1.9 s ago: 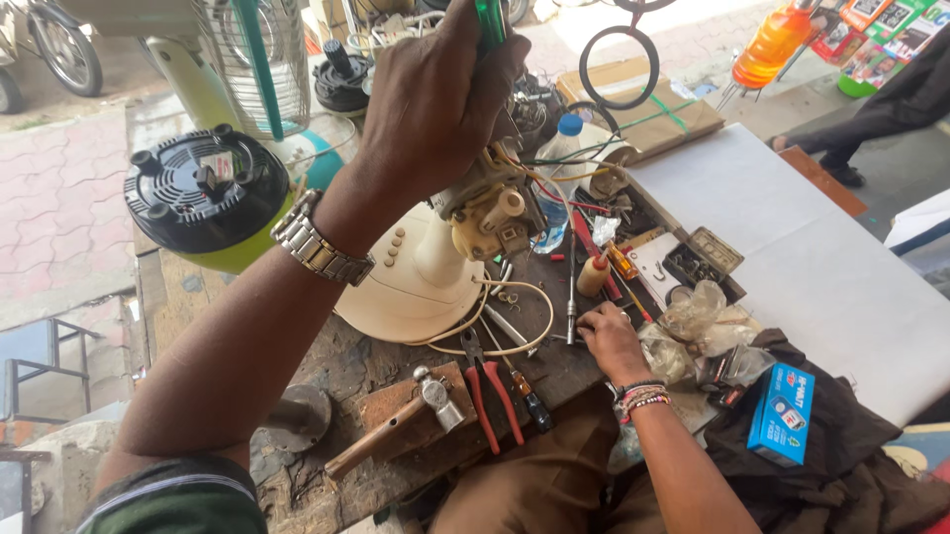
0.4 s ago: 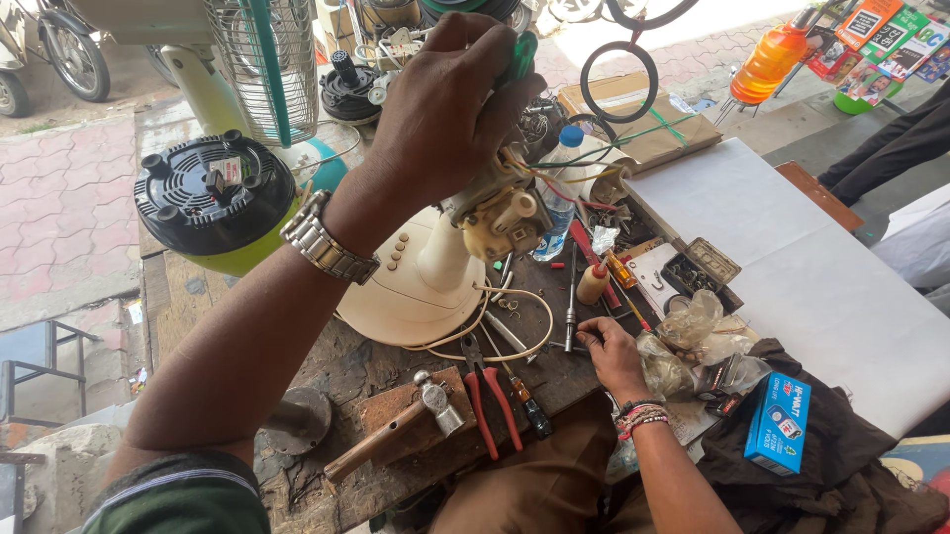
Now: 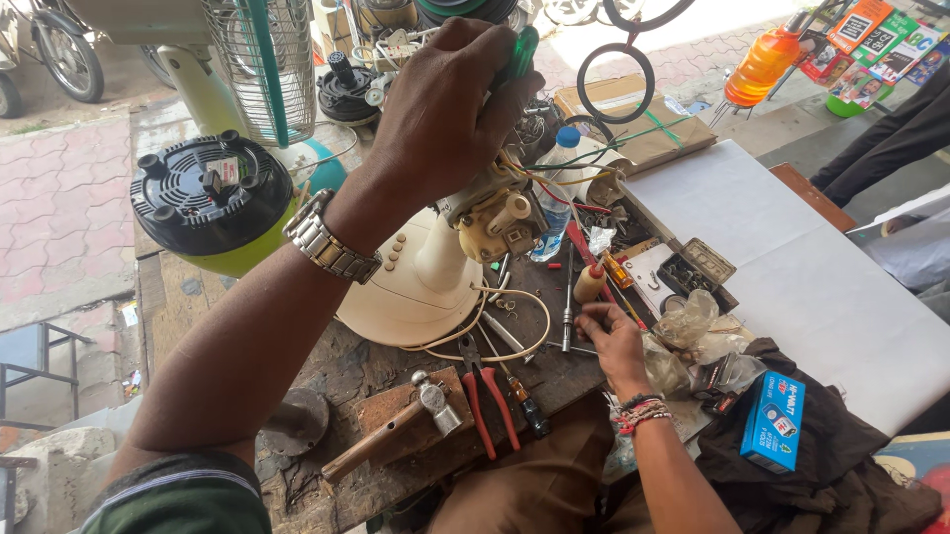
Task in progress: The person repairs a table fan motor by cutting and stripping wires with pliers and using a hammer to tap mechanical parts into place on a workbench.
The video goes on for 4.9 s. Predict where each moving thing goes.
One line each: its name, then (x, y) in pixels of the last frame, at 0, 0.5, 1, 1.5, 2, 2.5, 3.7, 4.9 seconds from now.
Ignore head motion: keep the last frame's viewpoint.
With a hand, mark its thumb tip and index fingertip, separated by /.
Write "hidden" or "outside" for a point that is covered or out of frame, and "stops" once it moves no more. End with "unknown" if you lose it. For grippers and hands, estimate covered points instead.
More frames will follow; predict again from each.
right hand: (580, 318)/(580, 311) (566, 180)/(560, 164) (544, 163)/(538, 146) (539, 157)/(532, 156) (547, 183)/(531, 168) (572, 200)/(546, 167) (577, 191)/(549, 167) (571, 191)/(542, 154)

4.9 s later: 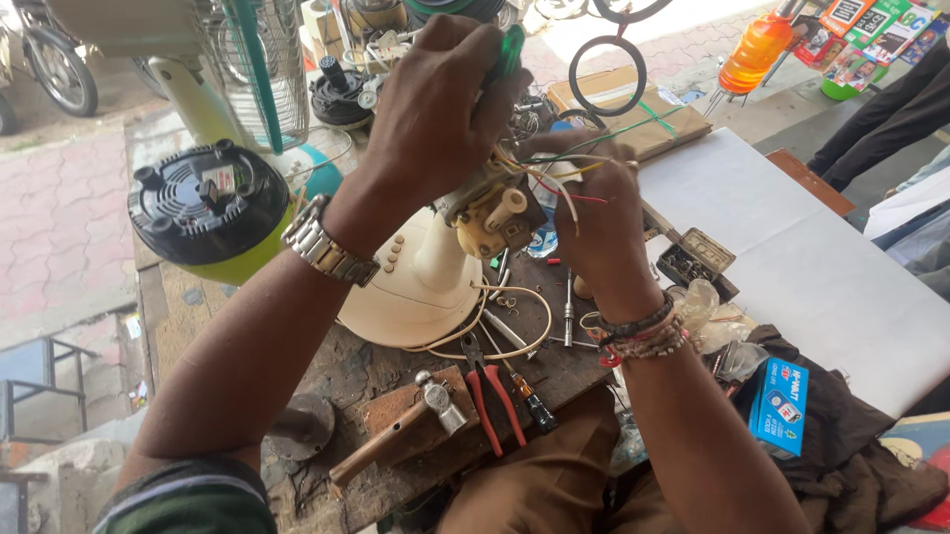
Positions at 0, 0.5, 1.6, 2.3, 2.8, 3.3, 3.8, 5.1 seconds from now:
red-handled pliers: (487, 386) (487, 386) (487, 386) (484, 382) (480, 380) (488, 384) (644, 374) (597, 236)
black and orange screwdriver: (525, 393) (525, 393) hidden (523, 385) (553, 367) stops
right hand: (561, 186)/(530, 151) (559, 184)/(531, 145) (528, 358)/(552, 330) (538, 412)/(529, 399) (487, 454)/(499, 392) (501, 419)/(508, 410) (626, 413)/(620, 365) (601, 288)/(606, 219)

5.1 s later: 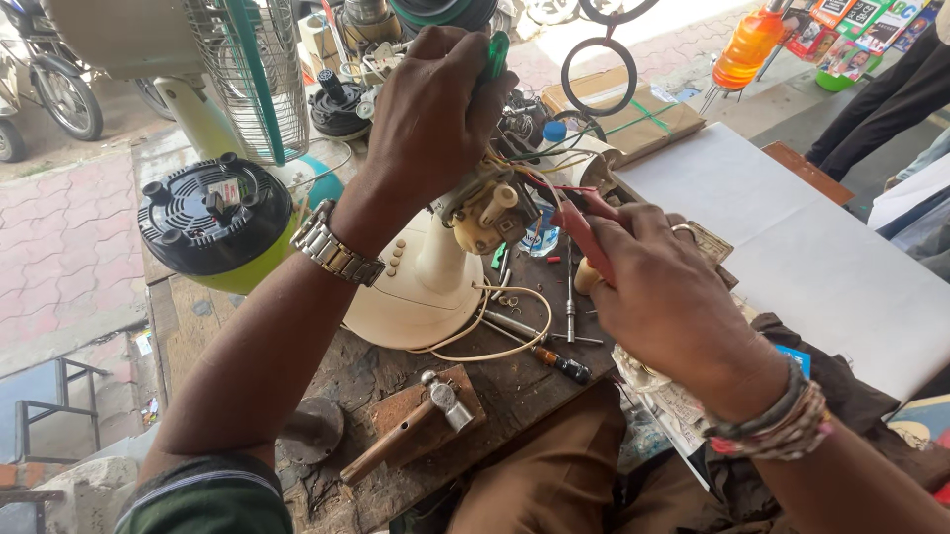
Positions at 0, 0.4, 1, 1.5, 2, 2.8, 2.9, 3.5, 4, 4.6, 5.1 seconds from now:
right hand: (592, 281)/(595, 213) (587, 288)/(581, 251) (588, 275)/(593, 218) (589, 279)/(585, 217) (589, 274)/(581, 201) (584, 284)/(583, 244) (588, 275)/(592, 214) (583, 278)/(577, 204) (592, 278)/(587, 226) (591, 273)/(585, 235) (584, 275)/(582, 212)

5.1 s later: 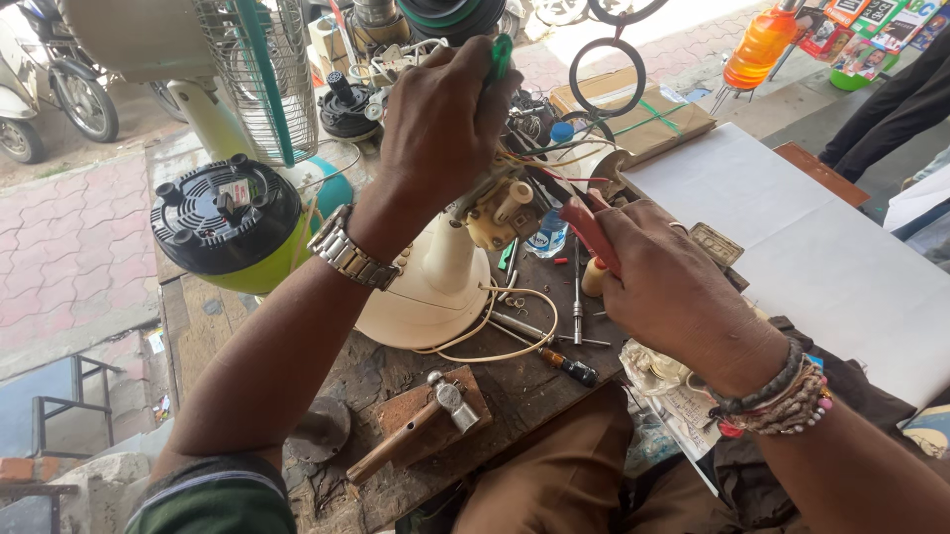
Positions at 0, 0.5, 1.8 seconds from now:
red-handled pliers: (579, 220) (584, 222) (593, 330)
right hand: (591, 277)/(589, 214) (590, 284)/(587, 233) (585, 362)/(580, 320)

